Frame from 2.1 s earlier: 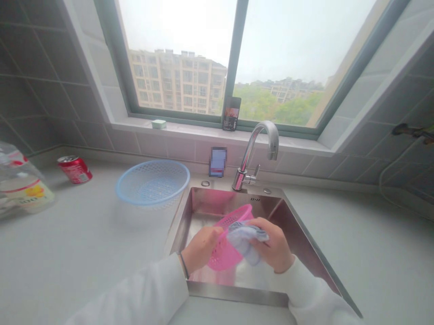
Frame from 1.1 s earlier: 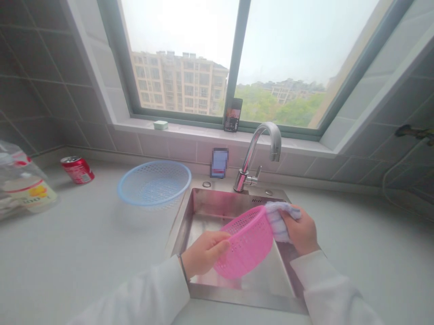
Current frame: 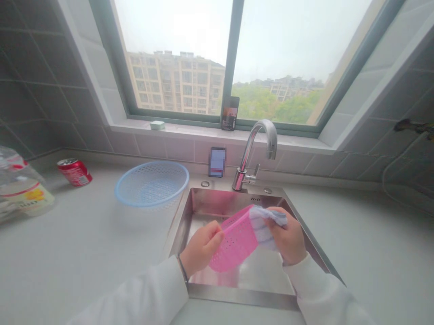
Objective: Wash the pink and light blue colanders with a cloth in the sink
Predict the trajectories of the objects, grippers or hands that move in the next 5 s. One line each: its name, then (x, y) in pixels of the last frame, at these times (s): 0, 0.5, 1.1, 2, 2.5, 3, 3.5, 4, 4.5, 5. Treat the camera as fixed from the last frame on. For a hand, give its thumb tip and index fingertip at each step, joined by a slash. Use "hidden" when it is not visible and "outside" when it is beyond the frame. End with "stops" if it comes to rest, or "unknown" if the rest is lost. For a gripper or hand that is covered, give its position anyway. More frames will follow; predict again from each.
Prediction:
striped pale blue cloth: (266, 225) (279, 218) (274, 220) (253, 236) (255, 232) (271, 222) (256, 232) (279, 216) (282, 218) (271, 220)
left hand: (225, 231)/(218, 242) (221, 234)/(215, 245) (227, 242)/(230, 244) (222, 229)/(209, 238) (218, 227)/(205, 236) (218, 227)/(205, 236) (222, 228)/(207, 237) (213, 228)/(199, 237) (218, 236)/(214, 248) (222, 230)/(213, 241)
right hand: (262, 217)/(262, 216) (277, 205)/(277, 207) (273, 209)/(272, 207) (254, 227)/(252, 224) (255, 227)/(254, 224) (270, 211)/(270, 210) (258, 222)/(256, 221) (278, 205)/(277, 205) (281, 203)/(281, 205) (269, 207)/(269, 208)

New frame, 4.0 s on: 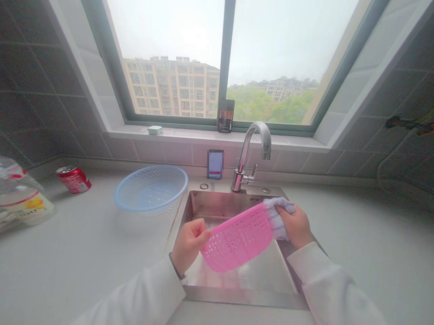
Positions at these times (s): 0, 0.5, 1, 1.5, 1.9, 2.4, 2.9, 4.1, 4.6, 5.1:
pink plastic colander: (238, 237) (241, 240) (234, 243) (231, 245) (240, 243) (240, 245) (230, 250) (244, 244) (228, 237) (239, 243)
striped pale blue cloth: (277, 216) (281, 217) (270, 220) (255, 227) (274, 218) (271, 220) (262, 224) (276, 217) (245, 245) (271, 218)
left hand: (212, 230)/(199, 240) (218, 237)/(214, 250) (222, 231)/(213, 243) (225, 236)/(215, 245) (218, 240)/(210, 251) (231, 254)/(231, 246) (224, 242)/(224, 223) (228, 252)/(222, 256) (228, 245)/(224, 250) (229, 249)/(221, 255)
right hand: (276, 204)/(275, 204) (279, 203)/(279, 204) (267, 207)/(268, 208) (253, 217)/(255, 218) (270, 206)/(270, 209) (267, 207)/(267, 210) (261, 215)/(261, 215) (275, 205)/(277, 206) (248, 237)/(247, 232) (270, 206)/(271, 207)

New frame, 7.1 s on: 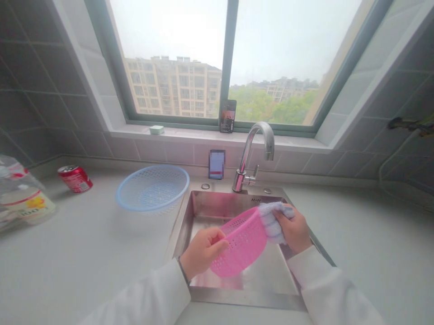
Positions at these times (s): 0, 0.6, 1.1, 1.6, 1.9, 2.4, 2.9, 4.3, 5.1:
pink plastic colander: (241, 242) (235, 243) (235, 242) (241, 243) (232, 239) (232, 235) (234, 234) (233, 239) (231, 238)
striped pale blue cloth: (273, 220) (261, 233) (268, 226) (275, 223) (252, 241) (258, 231) (263, 224) (262, 223) (260, 227)
left hand: (230, 242)/(224, 249) (227, 242)/(224, 245) (223, 233)/(217, 244) (226, 236)/(218, 244) (227, 236)/(220, 244) (224, 233)/(219, 242) (225, 236)/(218, 243) (224, 233)/(216, 240) (223, 233)/(214, 240)
right hand: (273, 208)/(273, 209) (264, 227)/(263, 225) (266, 219)/(266, 218) (276, 209)/(276, 209) (253, 235)/(250, 229) (256, 223)/(256, 222) (263, 217)/(263, 216) (264, 214)/(263, 213) (258, 220)/(259, 218)

